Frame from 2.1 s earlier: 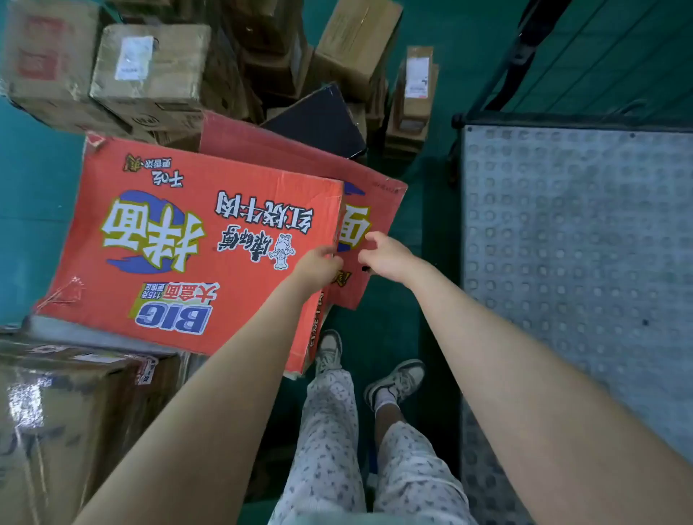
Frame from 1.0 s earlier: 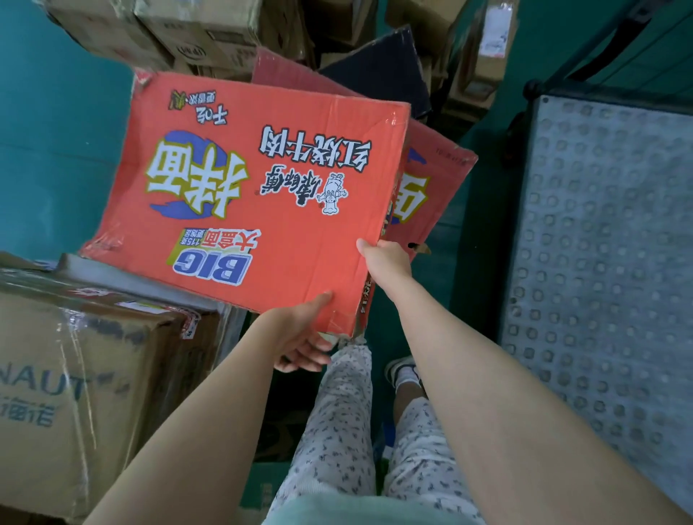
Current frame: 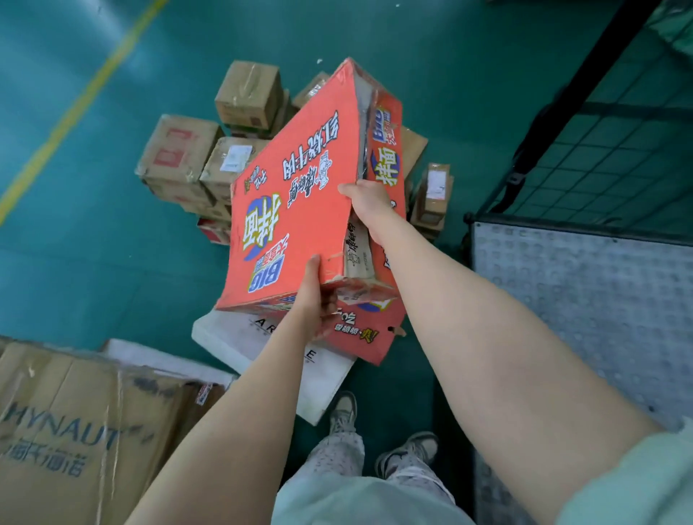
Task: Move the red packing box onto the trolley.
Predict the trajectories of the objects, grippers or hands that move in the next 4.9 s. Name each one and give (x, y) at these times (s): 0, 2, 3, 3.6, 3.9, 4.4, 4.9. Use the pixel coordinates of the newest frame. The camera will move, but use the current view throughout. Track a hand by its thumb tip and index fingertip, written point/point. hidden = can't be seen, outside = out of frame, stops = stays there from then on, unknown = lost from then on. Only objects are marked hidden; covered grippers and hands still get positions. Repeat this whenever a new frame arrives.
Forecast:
orange-red BIG noodle box: (309, 200) outside outside outside outside outside outside
left hand: (320, 252)/(334, 293) outside outside outside (670, 248)/(654, 248) (632, 263)/(637, 269) (617, 258)/(620, 265)
right hand: (337, 190)/(336, 200) outside outside outside (674, 271)/(669, 262) (653, 310)/(650, 302) (634, 303)/(627, 298)

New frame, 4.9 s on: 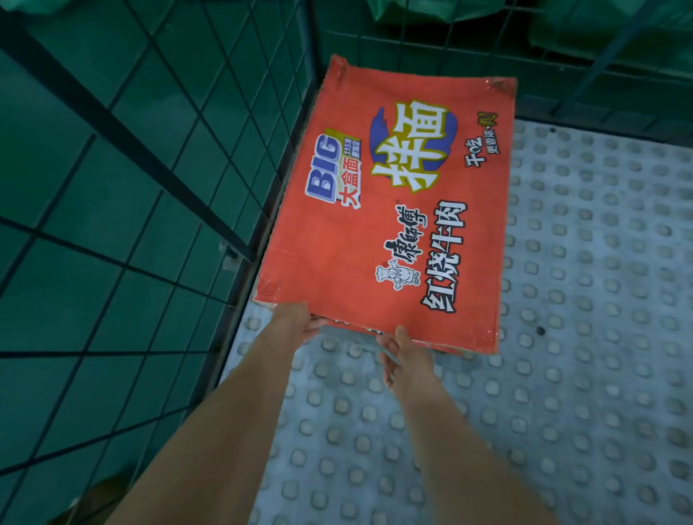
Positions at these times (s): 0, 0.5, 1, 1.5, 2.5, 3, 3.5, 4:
left hand: (302, 310)/(315, 305) (308, 304)/(319, 312) (340, 338)/(359, 359) unknown
right hand: (393, 327)/(382, 333) (400, 336)/(387, 343) (469, 326)/(467, 336) unknown

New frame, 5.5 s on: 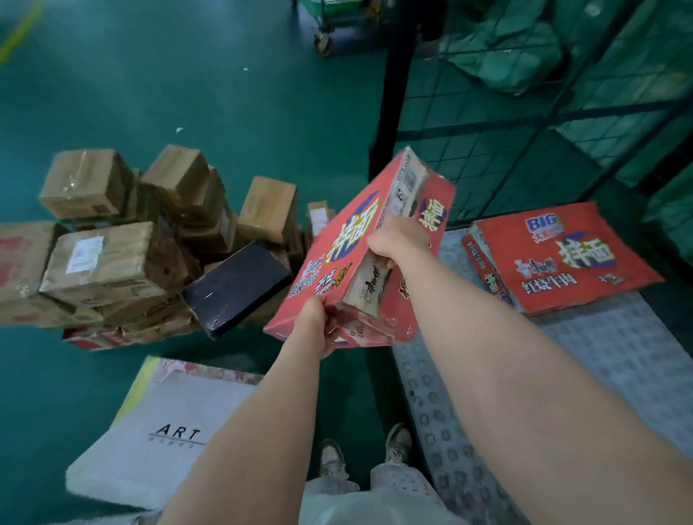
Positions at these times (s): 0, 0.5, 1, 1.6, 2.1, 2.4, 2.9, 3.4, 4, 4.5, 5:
pinkish-red noodle box: (363, 260) (556, 331) outside outside (682, 355) (642, 347) (626, 348) (629, 348) (626, 349) (628, 345) (614, 385)
left hand: (328, 297)/(331, 311) (474, 285)/(472, 303) (688, 318)/(676, 335) (686, 321)/(651, 331) unknown
right hand: (378, 241)/(373, 246) (553, 294)/(542, 301) outside outside unknown

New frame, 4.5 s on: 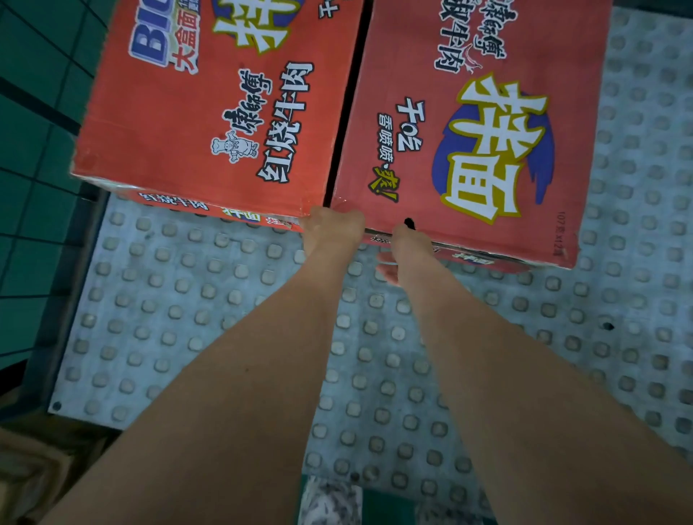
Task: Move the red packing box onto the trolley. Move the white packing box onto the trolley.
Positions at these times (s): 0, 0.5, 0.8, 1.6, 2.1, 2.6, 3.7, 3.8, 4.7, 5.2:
pinkish-red noodle box: (476, 108) (510, 106) stops
left hand: (349, 213)/(327, 219) (327, 208)/(332, 217) (295, 248)/(299, 256) outside outside outside outside outside outside unknown
right hand: (402, 226)/(390, 241) (379, 222)/(380, 235) (370, 253)/(367, 269) outside outside outside outside outside outside unknown

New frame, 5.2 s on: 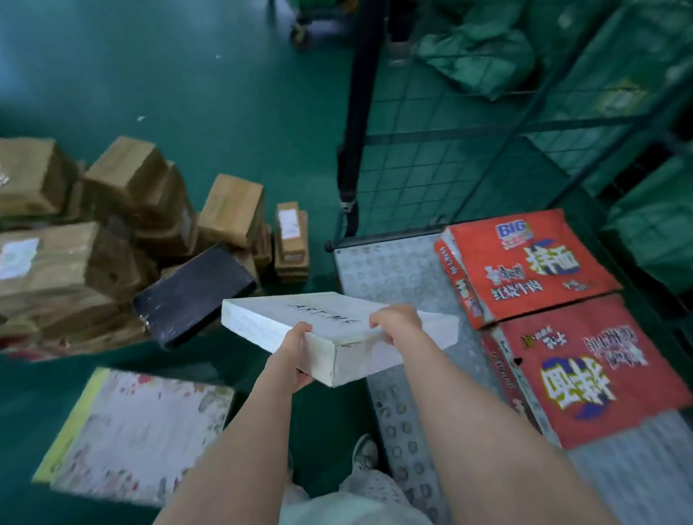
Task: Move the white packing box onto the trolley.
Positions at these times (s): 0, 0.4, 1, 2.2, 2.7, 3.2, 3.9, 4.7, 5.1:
white ART ME box: (338, 325) (420, 304) (589, 390) outside outside outside (678, 506) (669, 499) (683, 497)
left hand: (318, 326)/(311, 345) (398, 299)/(384, 316) (554, 368)/(532, 377) outside/(675, 452) outside/(638, 459) (634, 441)/(621, 449) (578, 444)/(582, 443) (574, 445)/(590, 430) (583, 440)/(592, 431)
right hand: (371, 325)/(377, 319) (461, 322)/(480, 333) (626, 421)/(586, 441) outside outside/(653, 523) (680, 520)/(663, 516) (617, 497)/(596, 488) (599, 479)/(585, 484) (609, 479)/(606, 481)

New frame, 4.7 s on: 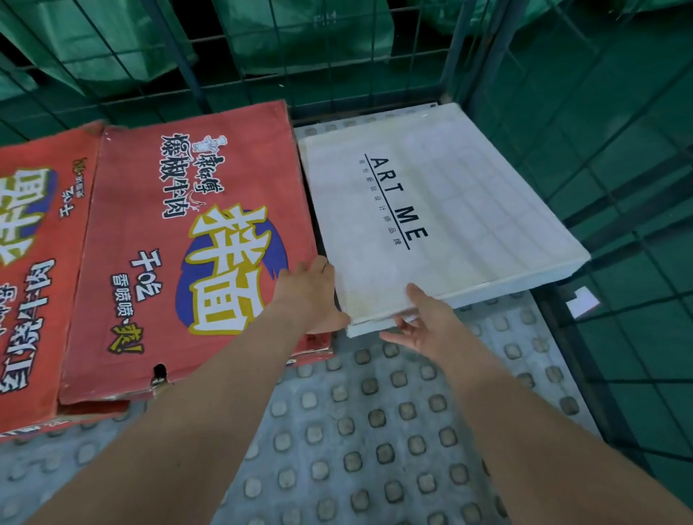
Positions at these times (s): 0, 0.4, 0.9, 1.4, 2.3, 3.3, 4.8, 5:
white ART ME box: (424, 214) (420, 197) (407, 197) stops
left hand: (347, 313)/(327, 269) (341, 289)/(329, 266) (360, 281)/(346, 257) (354, 204)/(348, 216) unknown
right hand: (397, 289)/(403, 299) (397, 268)/(399, 278) (372, 293)/(365, 296) (426, 201)/(417, 209) unknown

